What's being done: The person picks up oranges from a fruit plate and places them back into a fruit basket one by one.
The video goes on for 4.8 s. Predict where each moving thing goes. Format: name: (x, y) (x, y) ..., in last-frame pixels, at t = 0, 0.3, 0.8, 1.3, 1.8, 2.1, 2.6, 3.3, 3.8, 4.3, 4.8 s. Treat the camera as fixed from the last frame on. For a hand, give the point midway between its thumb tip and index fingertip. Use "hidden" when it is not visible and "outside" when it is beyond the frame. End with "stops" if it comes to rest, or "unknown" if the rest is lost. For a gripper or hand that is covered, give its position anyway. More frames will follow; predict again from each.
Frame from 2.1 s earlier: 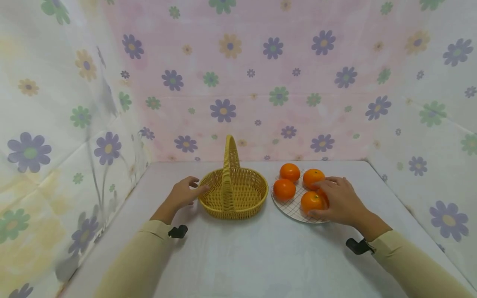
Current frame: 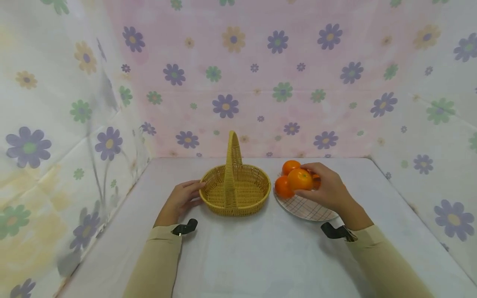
orange: (300, 181) (288, 177) (270, 176) (257, 183) (250, 190) (248, 192) (246, 194) stops
right hand: (293, 180) (281, 175) (262, 173) (248, 181) (242, 189) (240, 191) (238, 192) (238, 193) (239, 193) (239, 194) (243, 189)

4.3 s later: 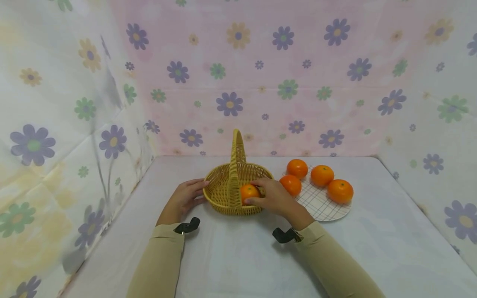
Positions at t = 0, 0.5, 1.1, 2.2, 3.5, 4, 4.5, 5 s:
orange: (291, 185) (291, 185) (291, 185) (290, 187) (291, 181) (289, 173) (283, 171) (275, 173)
right hand: (243, 193) (247, 188) (268, 176) (282, 178) (284, 178) (280, 170) (275, 167) (264, 170)

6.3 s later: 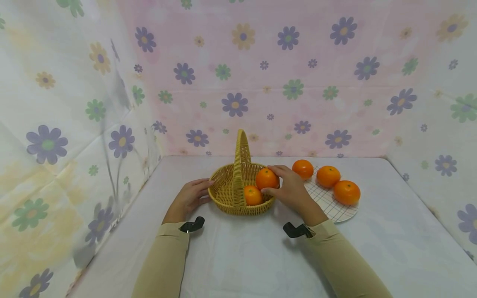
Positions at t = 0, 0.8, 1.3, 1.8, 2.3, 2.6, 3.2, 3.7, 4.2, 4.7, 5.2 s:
orange: (267, 180) (265, 184) (264, 186) (261, 190) (258, 193) stops
right hand: (259, 178) (259, 181) (258, 184) (255, 188) (253, 190) (253, 191) (253, 192) (254, 191) (254, 189) (260, 184) (278, 172)

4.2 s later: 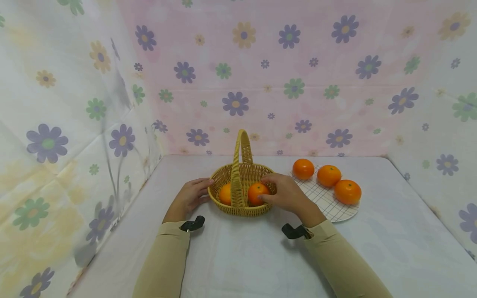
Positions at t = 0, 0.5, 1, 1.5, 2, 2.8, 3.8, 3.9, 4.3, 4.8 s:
orange: (329, 175) (329, 175) (329, 175) (329, 175) (329, 175) (329, 175) (322, 177) (321, 177) (319, 179) (316, 181)
right hand: (255, 188) (260, 183) (278, 171) (293, 166) (305, 164) (313, 165) (313, 173) (312, 174) (310, 176) (308, 178)

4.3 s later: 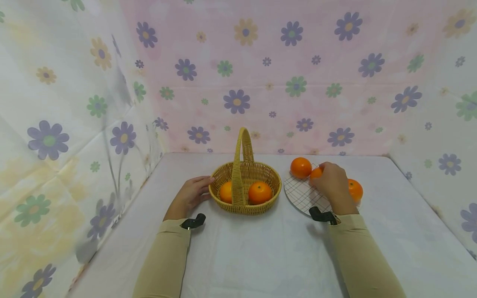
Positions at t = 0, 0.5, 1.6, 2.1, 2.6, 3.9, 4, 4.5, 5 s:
orange: (320, 178) (317, 180) (314, 178) (312, 175) (308, 173) (295, 172) (293, 172) (289, 172) (284, 172)
right hand: (311, 175) (309, 177) (306, 177) (305, 173) (301, 171) (288, 172) (286, 172) (282, 173) (276, 173)

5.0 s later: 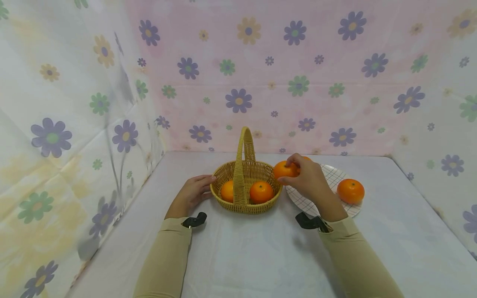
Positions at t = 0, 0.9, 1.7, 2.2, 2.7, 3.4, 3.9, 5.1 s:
orange: (285, 172) (276, 175) (270, 179) (268, 183) (266, 185) (265, 188) stops
right hand: (278, 173) (269, 177) (263, 181) (260, 184) (259, 186) stops

